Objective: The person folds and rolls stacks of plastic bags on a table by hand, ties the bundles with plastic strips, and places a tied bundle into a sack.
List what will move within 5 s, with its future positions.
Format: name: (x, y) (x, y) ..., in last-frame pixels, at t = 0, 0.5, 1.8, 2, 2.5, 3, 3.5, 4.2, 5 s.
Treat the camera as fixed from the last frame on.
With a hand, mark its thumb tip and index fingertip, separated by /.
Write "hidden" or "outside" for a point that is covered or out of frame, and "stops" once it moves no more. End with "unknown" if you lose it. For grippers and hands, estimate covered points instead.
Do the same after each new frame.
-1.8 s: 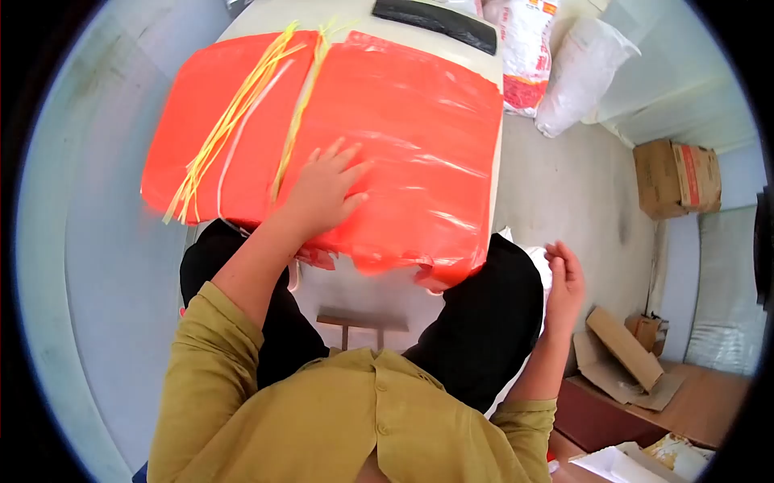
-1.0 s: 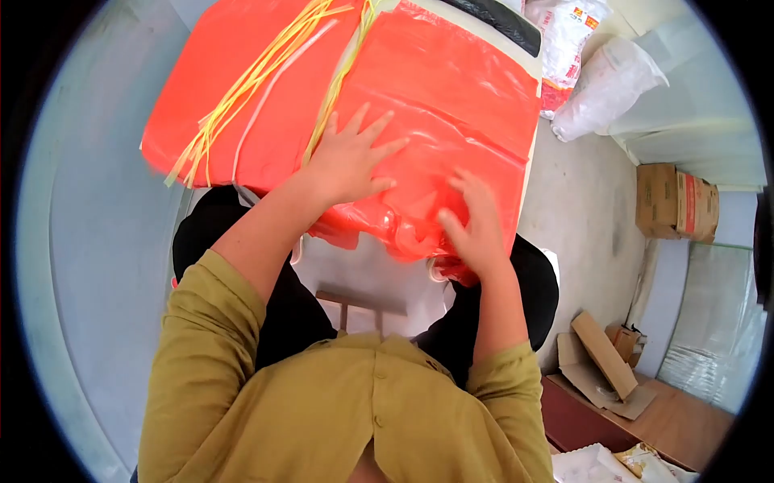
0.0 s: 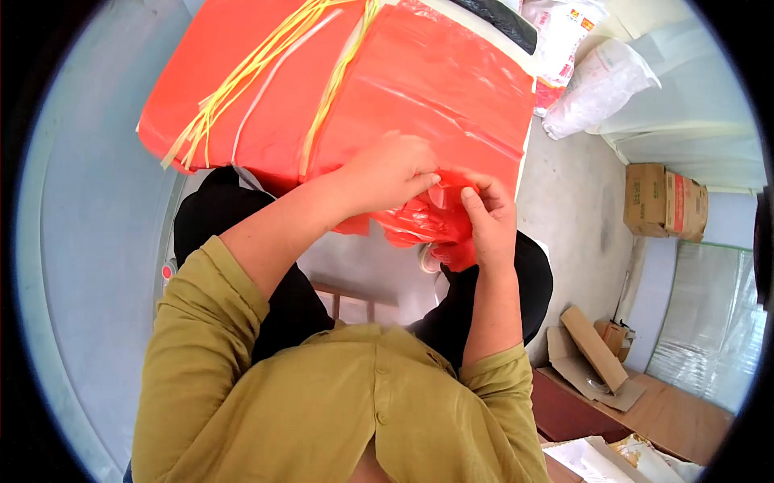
left hand: (434, 180)/(426, 175) (435, 155)/(409, 157) (348, 100)/(332, 92) (361, 121)/(333, 95) (319, 194)/(337, 163) (331, 167)/(341, 149) (383, 206)/(412, 191) (392, 209)/(418, 197) (403, 196)/(411, 185)
right hand: (459, 191)/(463, 174) (448, 187)/(463, 165) (475, 168)/(476, 149) (477, 171)/(480, 152) (365, 258)/(364, 210) (378, 201)/(380, 168) (429, 188)/(438, 162) (430, 221)/(435, 211) (471, 200)/(472, 187)

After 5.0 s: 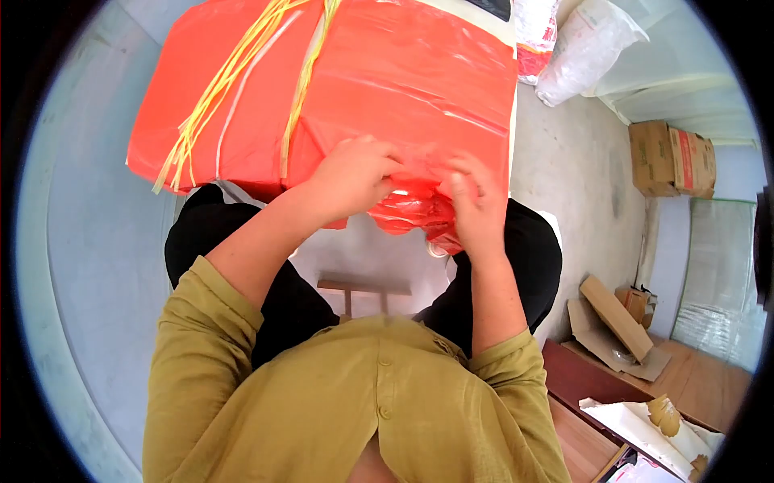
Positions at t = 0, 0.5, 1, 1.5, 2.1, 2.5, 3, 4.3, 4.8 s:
bundle of red plastic bags: (405, 103) (414, 98) (415, 107) (404, 94) (403, 96) (405, 95) (409, 91) (412, 98) (421, 93)
left hand: (385, 183)/(392, 171) (394, 167)/(404, 160) (365, 199)/(396, 187) (362, 208)/(387, 190) (377, 205)/(391, 194) (387, 182)/(383, 172) (379, 180)/(395, 162) (335, 148)/(336, 132) (316, 155)/(338, 131)
right hand: (455, 177)/(455, 163) (513, 186)/(526, 175) (475, 265)/(484, 235) (447, 149)/(427, 156) (413, 163)/(414, 143) (429, 181)/(429, 168) (415, 200)/(411, 172) (449, 179)/(456, 158) (488, 198)/(474, 170)

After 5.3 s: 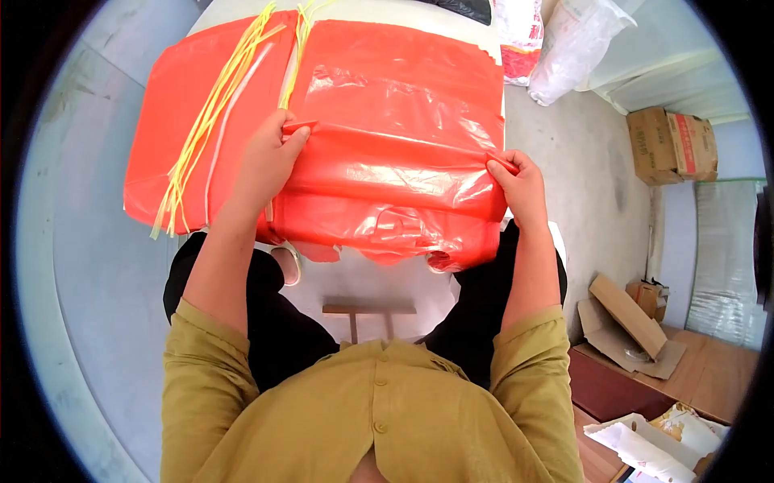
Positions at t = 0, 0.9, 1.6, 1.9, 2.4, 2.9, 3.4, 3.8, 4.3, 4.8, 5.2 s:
bundle of red plastic bags: (397, 115) (403, 112) (403, 109) (398, 105) (389, 104) (389, 101) (389, 103) (389, 103) (394, 104) (397, 110) (402, 148)
left hand: (303, 131)/(296, 125) (337, 186)/(365, 143) (323, 129)/(323, 102) (366, 177)/(390, 134) (298, 150)/(289, 141) (310, 154)/(296, 159) (307, 152)/(301, 157) (302, 153)/(287, 125) (311, 110)/(311, 85) (293, 102)/(294, 87) (349, 169)/(363, 137)
right hand: (491, 161)/(492, 163) (463, 210)/(450, 172) (508, 155)/(500, 135) (436, 186)/(432, 138) (463, 179)/(455, 139) (471, 174)/(458, 139) (471, 170)/(458, 138) (478, 169)/(457, 136) (479, 168)/(457, 140) (482, 171)/(460, 143) (495, 191)/(474, 171)

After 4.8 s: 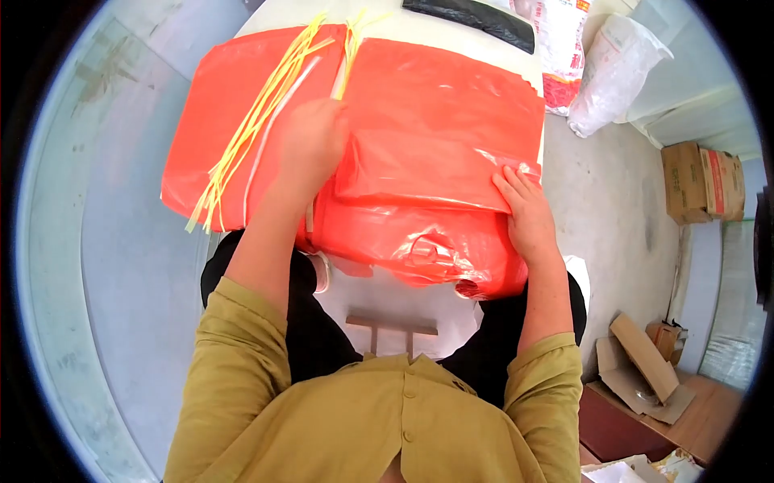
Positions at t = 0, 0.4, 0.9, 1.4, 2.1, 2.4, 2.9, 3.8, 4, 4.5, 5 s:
bundle of red plastic bags: (440, 139) (442, 177) (428, 163) (428, 175) (442, 158) (450, 152) (445, 159) (419, 164) (422, 166) (426, 173) (432, 174)
yellow plastic tying strip: hidden hidden hidden hidden hidden hidden hidden hidden hidden (320, 153) (303, 145)
left hand: (339, 120)/(342, 105) (389, 192)/(405, 162) (392, 188)/(386, 163) (378, 233)/(377, 173) (421, 222)/(434, 178) (421, 221)/(435, 179) (421, 221)/(435, 181) (297, 170)/(293, 167) (314, 183)/(304, 182) (309, 173)/(306, 173) (300, 158)/(298, 153)
right hand: (517, 206)/(498, 176) (528, 227)/(509, 205) (494, 187)/(503, 160) (439, 208)/(456, 178) (439, 146)/(439, 114) (478, 116)/(500, 96) (452, 163)/(483, 129) (413, 160)/(463, 118) (417, 159)/(466, 123) (434, 161)/(444, 146) (442, 162)/(441, 153)

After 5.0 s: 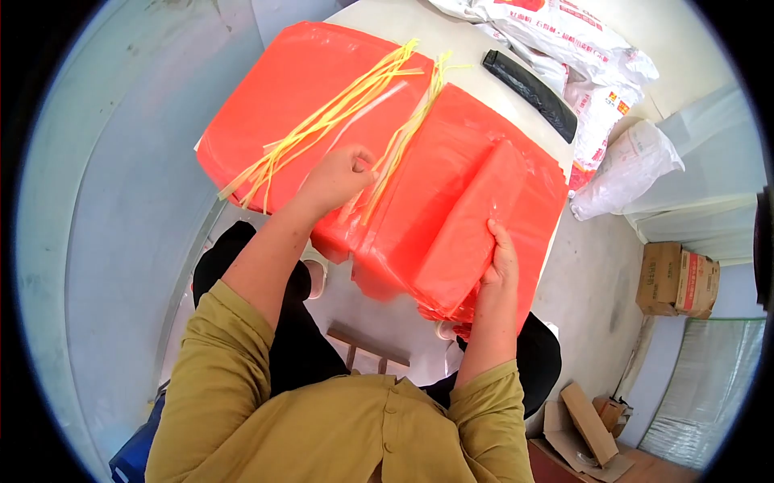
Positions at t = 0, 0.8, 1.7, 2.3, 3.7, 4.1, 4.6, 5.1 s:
bundle of red plastic bags: (473, 227) (468, 233) (486, 242) stops
yellow plastic tying strip: (379, 163) (457, 194) (475, 234) (518, 248) (501, 235) (498, 232) (483, 236) (475, 231)
left hand: (373, 174)/(369, 167) (461, 226)/(455, 209) (469, 257)/(467, 216) (448, 198)/(446, 195) (493, 234)/(486, 235) (492, 231)/(485, 233) (465, 221)/(452, 212) (464, 217)/(451, 213)
right hand: (488, 221)/(483, 211) (491, 223)/(476, 218) (542, 244)/(522, 244) (534, 234)/(528, 224) (504, 240)/(507, 228) (500, 241)/(494, 237) (505, 240)/(505, 249) (496, 235)/(487, 240)

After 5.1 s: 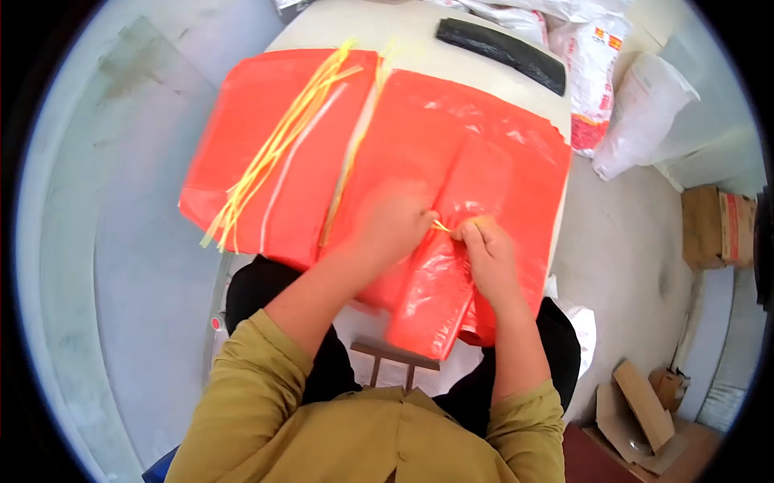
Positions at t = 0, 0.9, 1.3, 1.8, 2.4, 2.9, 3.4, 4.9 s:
bundle of red plastic bags: (452, 239) (452, 239) (452, 239) (452, 239) (452, 239) (458, 249) (436, 244) (639, 389)
yellow plastic tying strip: (444, 228) (460, 225) (459, 220) (454, 230) (450, 230) (454, 237) (439, 227) (641, 387)
left hand: (428, 215)/(414, 213) (452, 229)/(453, 227) (450, 230)/(442, 232) (444, 228)/(441, 231) (429, 206)/(422, 207) (432, 240)/(431, 227) (427, 228)/(441, 238) (422, 213)/(424, 178)
right hand: (468, 229)/(460, 237) (461, 229)/(460, 224) (457, 235)/(457, 220) (462, 235)/(459, 224) (465, 251)/(467, 244) (474, 259)/(504, 218) (467, 258)/(488, 218) (627, 421)/(653, 380)

